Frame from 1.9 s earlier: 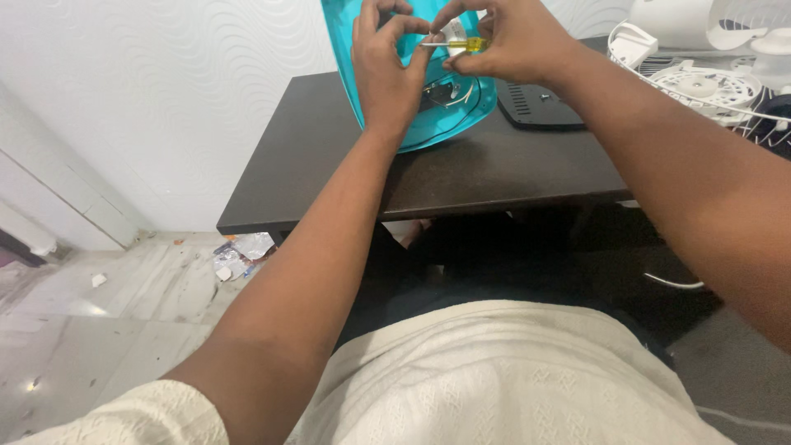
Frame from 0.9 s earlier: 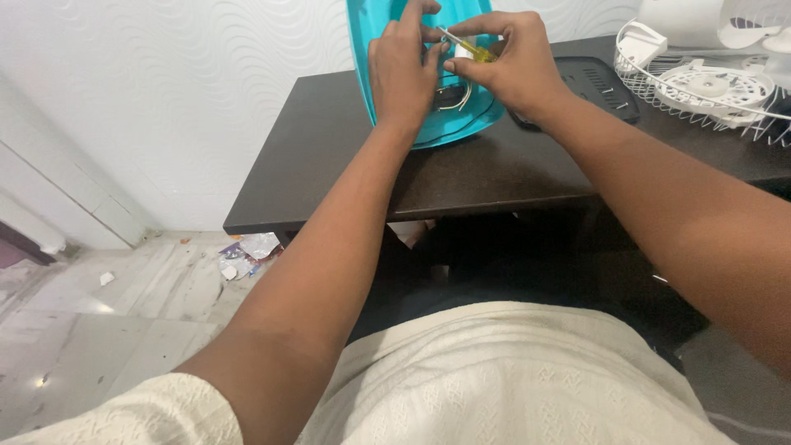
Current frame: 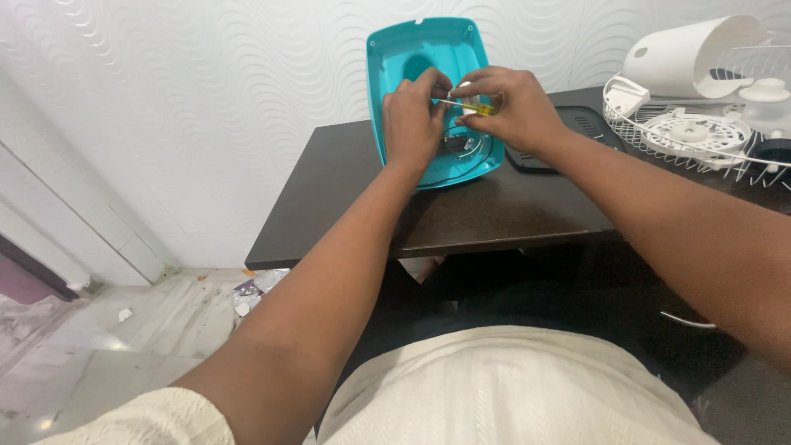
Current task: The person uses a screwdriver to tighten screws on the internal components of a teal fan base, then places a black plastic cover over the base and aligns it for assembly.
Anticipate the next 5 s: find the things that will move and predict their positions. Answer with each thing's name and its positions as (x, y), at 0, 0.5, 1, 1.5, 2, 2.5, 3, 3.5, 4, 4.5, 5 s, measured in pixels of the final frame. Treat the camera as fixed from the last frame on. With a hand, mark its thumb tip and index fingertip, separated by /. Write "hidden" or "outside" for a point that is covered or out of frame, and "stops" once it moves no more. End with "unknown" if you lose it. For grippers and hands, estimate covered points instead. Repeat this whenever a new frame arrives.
yellow-handled screwdriver: (470, 106) (469, 109) (482, 87) (490, 73) (486, 72) (481, 74) (473, 72) (475, 70) (463, 81) (464, 81) (457, 90)
right hand: (461, 124)/(452, 96) (467, 122)/(453, 99) (466, 115)/(477, 72) (492, 81)/(491, 62) (489, 78)/(486, 65) (483, 82)/(484, 59) (470, 86)/(479, 60) (475, 84)/(484, 56) (474, 85)/(488, 64) (467, 72)/(492, 57) (468, 96)/(488, 85)

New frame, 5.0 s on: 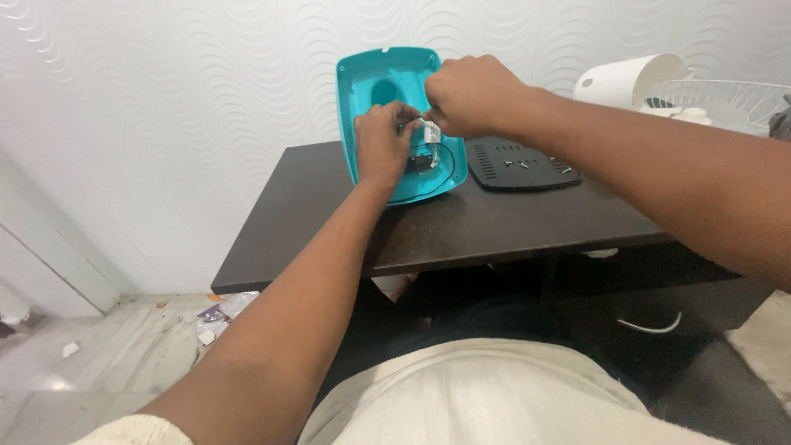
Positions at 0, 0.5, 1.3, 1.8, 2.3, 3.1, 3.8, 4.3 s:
yellow-handled screwdriver: (425, 116) (427, 107) (431, 110) (434, 102) (426, 109) stops
right hand: (436, 122)/(454, 112) (441, 113)/(448, 102) (452, 109)/(456, 101) (442, 111)/(435, 97) (436, 110)/(455, 97) (433, 110)/(452, 102) (435, 114)/(444, 102) (428, 106)/(449, 103)

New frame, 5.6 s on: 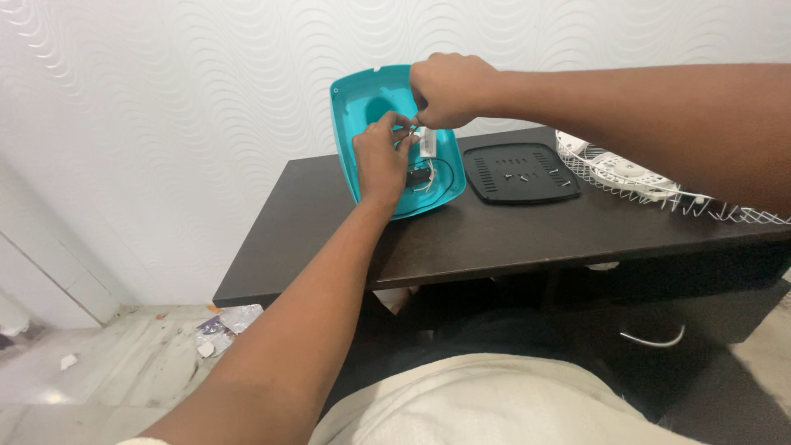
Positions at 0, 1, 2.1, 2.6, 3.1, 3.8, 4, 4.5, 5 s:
teal fan base: (395, 141) (397, 142) (405, 142) (408, 142) (407, 142) (405, 141) (393, 146) (368, 143) (376, 139)
yellow-handled screwdriver: (415, 122) (464, 135) (452, 176) (461, 170) (481, 160) (529, 168) (513, 173) (479, 172) (535, 174)
black plastic vented cover: (519, 173) (519, 173) (519, 173) (519, 173) (519, 173) (524, 174) (522, 174) (483, 182) (482, 183)
left hand: (415, 137)/(406, 125) (405, 130)/(402, 106) (363, 158)/(345, 135) (371, 158)/(345, 139) (368, 155)/(338, 132) (361, 160)/(337, 133) (343, 164)/(326, 132) (327, 165)/(300, 137) (408, 183)/(423, 157)
right hand: (428, 123)/(435, 110) (454, 139)/(468, 174) (438, 178)/(435, 149) (449, 170)/(451, 173) (468, 159)/(473, 161) (522, 185)/(528, 179) (510, 187)/(521, 183) (473, 185)/(478, 175) (523, 187)/(521, 177)

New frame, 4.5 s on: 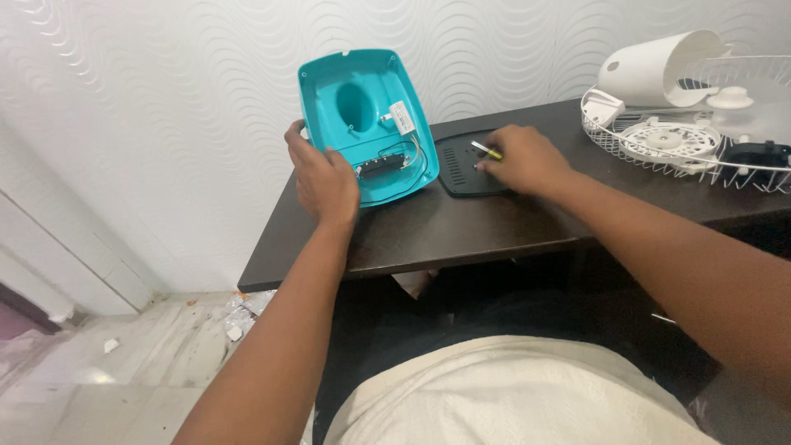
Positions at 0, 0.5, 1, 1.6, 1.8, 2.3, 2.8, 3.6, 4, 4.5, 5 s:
yellow-handled screwdriver: (488, 151) (549, 150) (549, 143) (535, 150) (540, 147) (515, 161) (529, 157) (551, 117) (544, 124) stops
small metal screw: (586, 161) (586, 161) hidden hidden hidden hidden (526, 179) (550, 138) (553, 150) stops
left hand: (328, 151)/(299, 123) (411, 166)/(425, 137) (472, 159)/(486, 149) (464, 171)/(475, 156) (464, 167)/(476, 155) (466, 167)/(475, 154) (468, 167)/(477, 154) (465, 165)/(475, 154) stops
right hand: (482, 165)/(488, 154) (536, 164)/(535, 154) (529, 172)/(531, 163) (528, 171)/(536, 164) (528, 173)/(538, 166) (536, 175)/(535, 168) (533, 180)/(526, 173) (555, 139)/(552, 134) (556, 149)/(552, 146) (565, 146)/(556, 146) (557, 140)/(545, 138)

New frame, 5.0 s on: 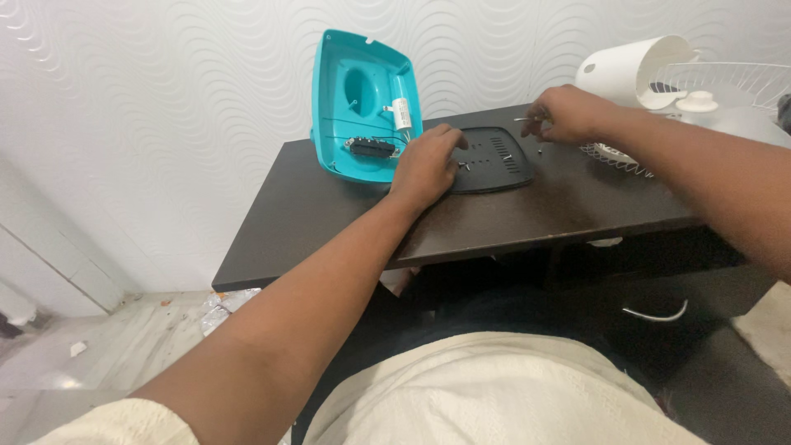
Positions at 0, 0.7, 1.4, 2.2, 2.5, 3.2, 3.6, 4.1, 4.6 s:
yellow-handled screwdriver: (529, 119) (505, 142) (552, 91) (544, 128) (538, 132) (488, 151) (482, 150) (512, 127) (562, 95)
small metal screw: (508, 158) (504, 159) (540, 120) (543, 148) (541, 155) hidden hidden hidden (537, 154)
small metal screw: (466, 167) (466, 167) (466, 167) (466, 167) (466, 167) (466, 167) (468, 166) (486, 146) (554, 120)
left hand: (450, 162)/(462, 145) (452, 164)/(461, 147) (451, 162)/(461, 145) (453, 161)/(461, 146) (451, 159)/(460, 146) (449, 156)/(461, 154) (461, 156)/(456, 145) (465, 149)/(460, 143) (469, 151)/(469, 144)
right hand: (541, 138)/(529, 137) (514, 158)/(505, 153) (542, 121)/(541, 115) (548, 148)/(542, 146) (550, 150)/(541, 149) (481, 173)/(486, 157) (468, 171)/(476, 156) (485, 146)/(494, 142) (554, 121)/(549, 113)

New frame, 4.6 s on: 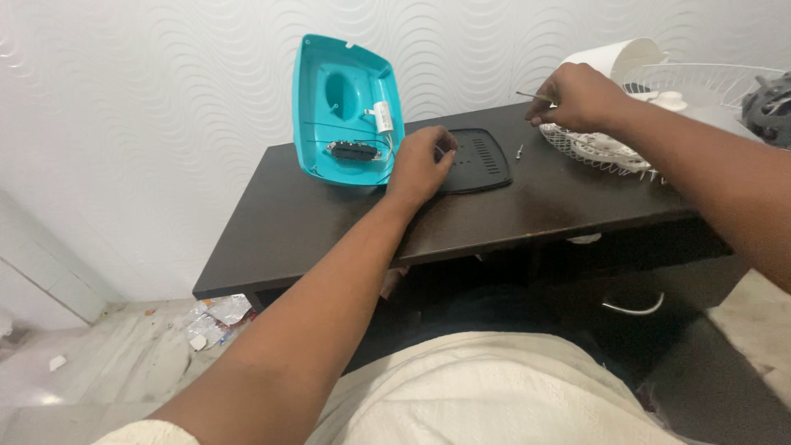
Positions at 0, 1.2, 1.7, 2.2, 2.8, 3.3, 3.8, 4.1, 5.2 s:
teal fan base: (347, 111) (347, 111) (347, 111) (347, 111) (347, 111) (347, 111) (332, 113) (334, 117) (366, 133)
yellow-handled screwdriver: (540, 98) (489, 126) (504, 120) (528, 133) (529, 134) (485, 163) (467, 97) (521, 19) (456, 46)
black plastic vented cover: (459, 161) (459, 161) (459, 161) (459, 161) (459, 161) (450, 159) (442, 115) (438, 58) (379, 105)
small metal screw: (533, 122) hidden (528, 153) (528, 153) (528, 153) (528, 153) (528, 153) (528, 153) hidden
small metal screw: hidden (459, 149) (493, 143) (533, 157) (535, 159) (532, 159) (530, 159) (530, 159) hidden
left hand: (451, 154)/(451, 147) (456, 151)/(443, 113) (454, 150)/(449, 116) (460, 159)/(460, 138) (461, 161)/(462, 141) (389, 91)/(386, 67) (305, 113)/(306, 100) (308, 122)/(310, 112) (330, 117)/(332, 109)
right hand: (533, 123)/(528, 116) (475, 155)/(468, 141) (495, 147)/(495, 141) (538, 155)/(532, 152) (543, 153)/(533, 150) (480, 189)/(491, 175) (468, 110)/(475, 95) (486, 15)/(497, 18) (423, 45)/(425, 53)

